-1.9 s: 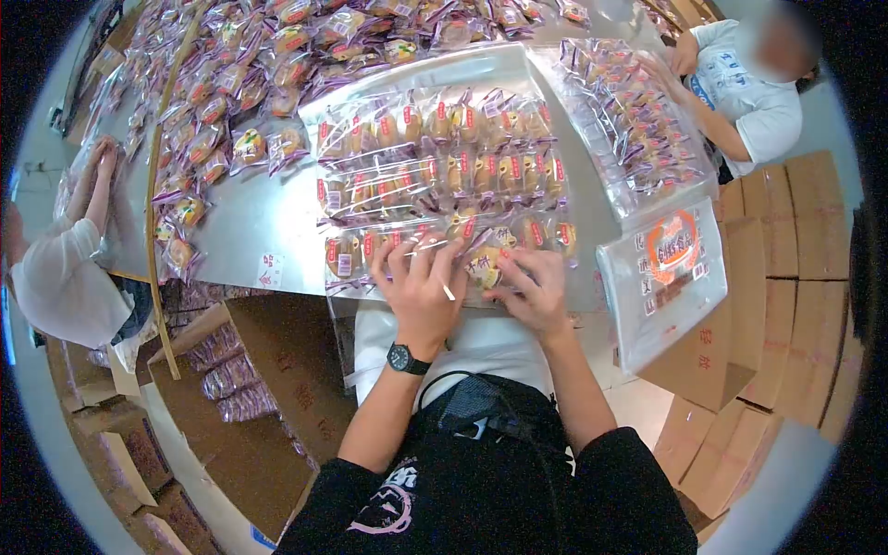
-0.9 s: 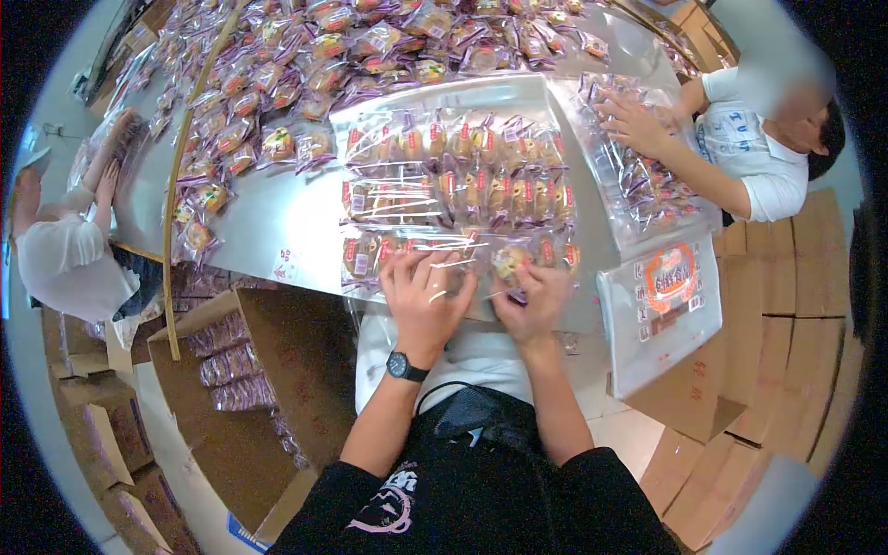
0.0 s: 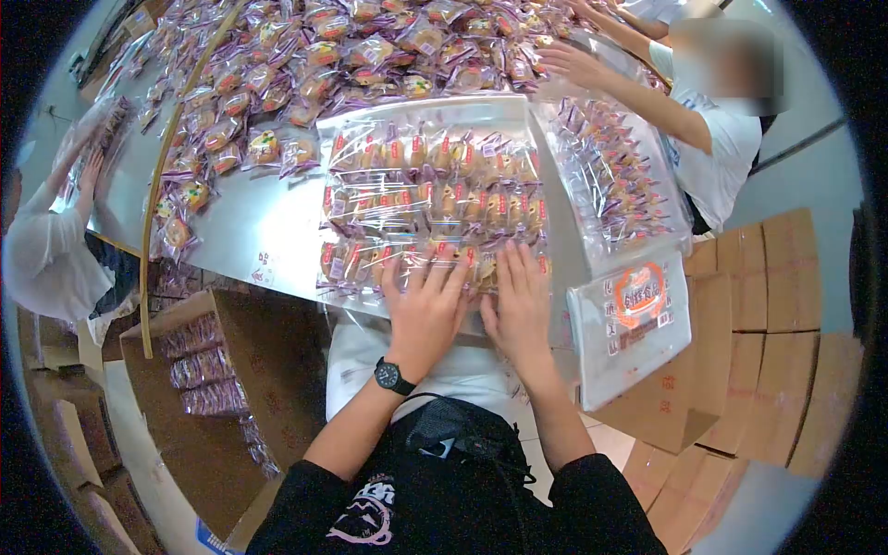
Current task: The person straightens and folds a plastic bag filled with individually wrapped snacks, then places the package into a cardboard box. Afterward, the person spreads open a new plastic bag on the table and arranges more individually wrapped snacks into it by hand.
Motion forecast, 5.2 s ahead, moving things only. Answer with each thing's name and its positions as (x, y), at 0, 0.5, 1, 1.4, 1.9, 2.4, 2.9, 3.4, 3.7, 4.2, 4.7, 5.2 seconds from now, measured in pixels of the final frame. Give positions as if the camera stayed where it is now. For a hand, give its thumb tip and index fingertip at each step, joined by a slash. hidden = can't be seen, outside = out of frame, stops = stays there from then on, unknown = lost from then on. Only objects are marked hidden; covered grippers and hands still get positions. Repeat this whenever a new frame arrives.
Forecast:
purple-edged wrapped snack cake: (488, 273) (487, 267) (498, 264) (499, 262) (502, 264) (503, 267) (506, 264) (495, 261) hidden hidden hidden hidden
left hand: (466, 290)/(467, 254) (463, 287)/(454, 256) (468, 289)/(482, 249) (473, 283)/(488, 254) (466, 287)/(475, 263) (473, 280)/(486, 253) (471, 284)/(476, 249) (475, 277)/(477, 245) (432, 310)/(437, 281) (377, 301)/(372, 280) (376, 311)/(378, 272) (389, 286)/(383, 260)
right hand: (494, 294)/(500, 250) (498, 291)/(494, 276) (492, 292)/(502, 261) (505, 290)/(510, 253) (501, 280)/(507, 251) (496, 287)/(497, 259) (495, 278)/(496, 267) (490, 276)/(497, 250) (461, 316)/(473, 281) (419, 290)/(420, 258) (418, 284)/(423, 254) (430, 287)/(425, 262)

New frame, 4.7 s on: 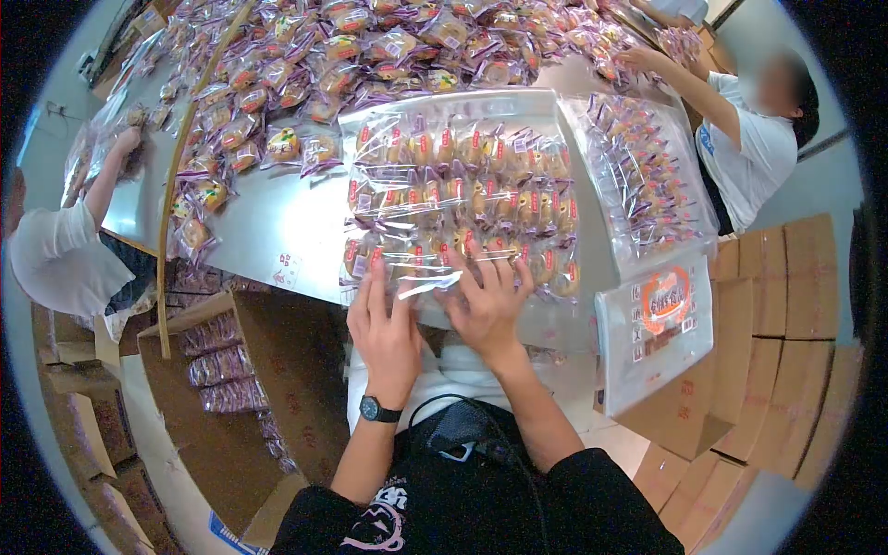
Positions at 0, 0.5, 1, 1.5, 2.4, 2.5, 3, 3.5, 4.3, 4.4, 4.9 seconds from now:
left hand: (403, 316)/(405, 277) (416, 291)/(410, 264) (442, 303)/(448, 262) (440, 289)/(444, 260) (454, 300)/(466, 261) (463, 299)/(474, 261) (447, 293)/(450, 266) (439, 289)/(448, 263) (453, 294)/(472, 267) (460, 295)/(475, 265) (468, 288)/(475, 259)
right hand: (446, 289)/(452, 258) (458, 291)/(454, 266) (461, 298)/(459, 259) (472, 282)/(464, 267) (487, 291)/(483, 266) (491, 294)/(494, 265) (478, 291)/(479, 264) (483, 292)/(480, 266) (487, 294)/(483, 269) (490, 292)/(483, 269) (494, 290)/(495, 256)

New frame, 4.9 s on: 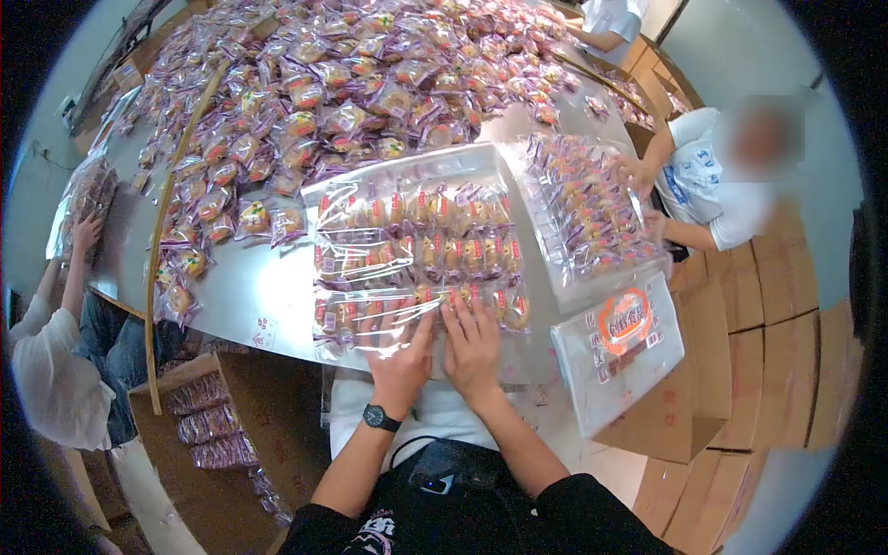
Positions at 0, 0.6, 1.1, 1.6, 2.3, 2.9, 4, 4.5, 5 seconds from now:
purple-edged wrapped snack cake: (287, 223) (287, 223) (281, 221) (369, 256) (474, 365) (460, 355) (442, 334) (438, 320) (449, 309)
left hand: (426, 337)/(429, 309) (409, 337)/(414, 299) (417, 345)/(415, 311) (414, 342)/(418, 314) (425, 337)/(423, 289) (434, 337)/(423, 293) (424, 338)/(421, 295) stops
right hand: (450, 336)/(446, 305) (457, 367)/(448, 361) (281, 250)/(268, 225) (383, 266)/(370, 237) (462, 393)/(483, 335) (452, 364)/(474, 328) (444, 358)/(435, 347) (437, 334)/(438, 312) (442, 335)/(439, 313)

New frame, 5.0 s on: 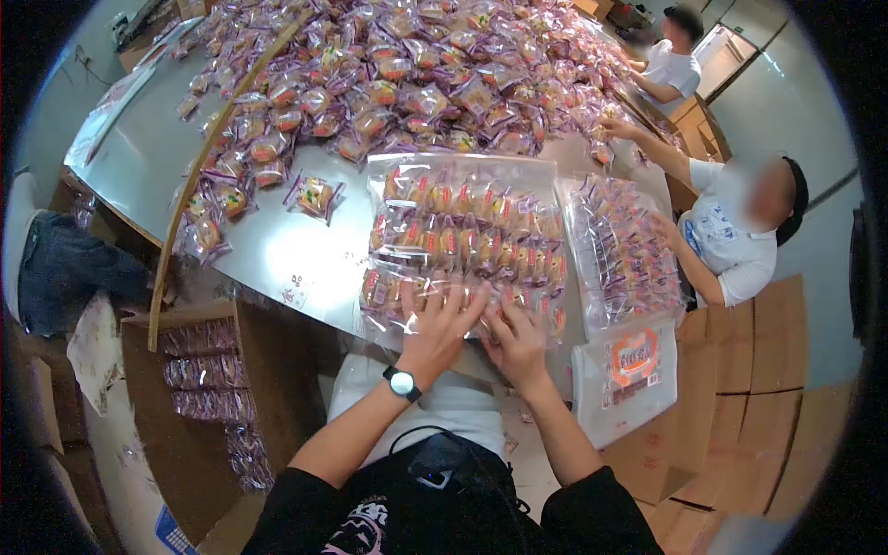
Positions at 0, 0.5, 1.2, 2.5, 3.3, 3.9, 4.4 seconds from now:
clear plastic bag of snacks: (466, 250) (461, 253) (464, 251) (483, 251) (470, 255) (485, 259) (492, 255)
left hand: (464, 315)/(470, 290) (457, 308)/(463, 284) (455, 306)/(459, 287) (373, 358)/(345, 341) (355, 362)/(354, 382) (366, 377)/(361, 375) (433, 344)/(429, 319)
right hand: (481, 332)/(487, 310) (481, 321)/(486, 298) (472, 316)/(476, 289) (413, 365)/(404, 351) (372, 330)/(373, 329) (451, 366)/(451, 342) (472, 340)/(476, 312)

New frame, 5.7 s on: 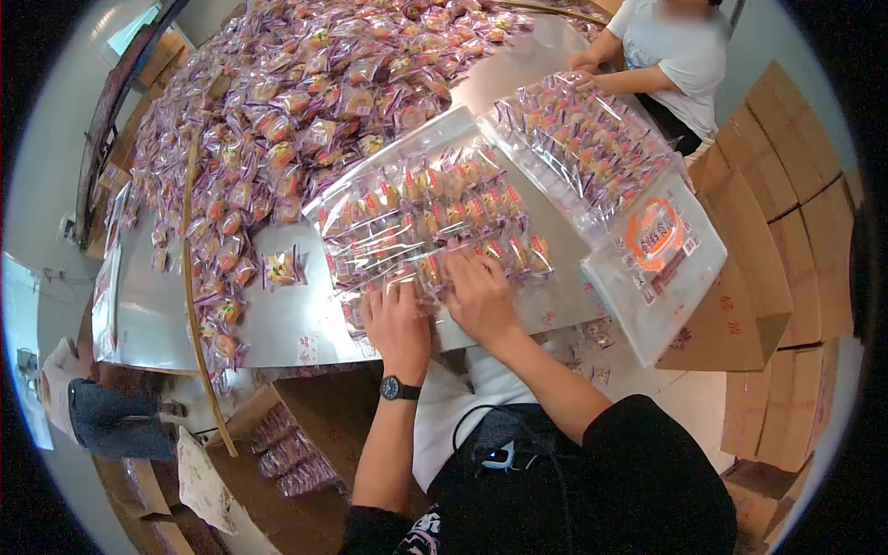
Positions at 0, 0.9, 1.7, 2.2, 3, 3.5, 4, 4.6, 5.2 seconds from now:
left hand: (414, 300)/(406, 277) (431, 295)/(430, 271) (414, 317)/(397, 277) (420, 312)/(409, 285) (510, 300)/(523, 268) (501, 268)/(508, 241) (542, 294)/(530, 293) (540, 283)/(534, 282) (519, 274)/(515, 237)
right hand: (446, 292)/(447, 250) (461, 282)/(456, 261) (446, 289)/(439, 274) (443, 289)/(430, 271) (558, 283)/(557, 272) (554, 281)/(550, 265) (556, 278)/(553, 257) (559, 285)/(560, 264) (542, 274)/(534, 246)

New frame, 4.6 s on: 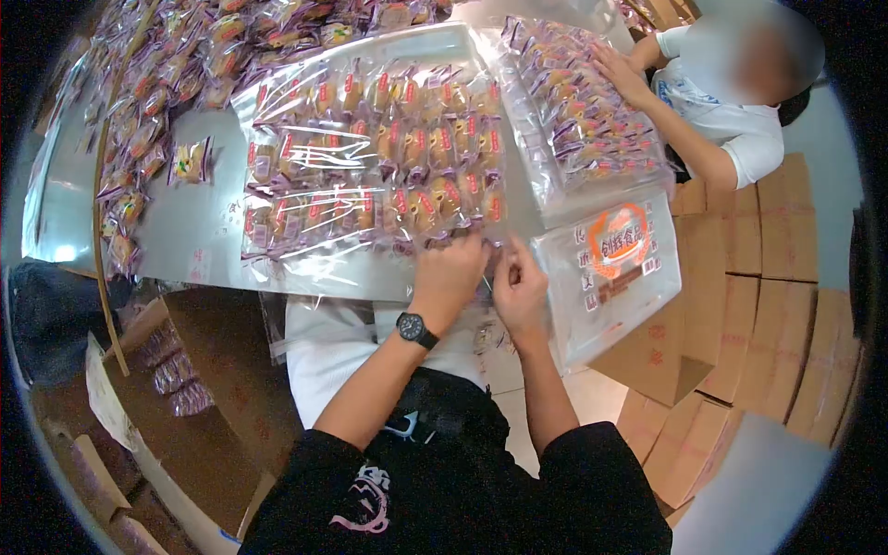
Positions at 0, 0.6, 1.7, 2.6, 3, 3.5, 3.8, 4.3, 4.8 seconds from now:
clear plastic bag of snacks: (375, 161) (373, 159) (371, 158) (372, 153) (372, 149) (369, 146) stops
left hand: (480, 251)/(474, 246) (459, 234)/(468, 190) (428, 270)/(441, 233) (398, 233)/(403, 185) (396, 221)/(396, 181) (399, 225)/(384, 180) (371, 240)/(339, 187) (354, 235)/(338, 190) (356, 226)/(327, 185)
right hand: (501, 258)/(510, 235) (487, 244)/(489, 210) (476, 245)/(496, 208) (454, 242)/(447, 200) (453, 227)/(454, 194) (435, 246)/(453, 206) (392, 303)/(404, 262) (382, 268)/(382, 237) (386, 275)/(381, 270)

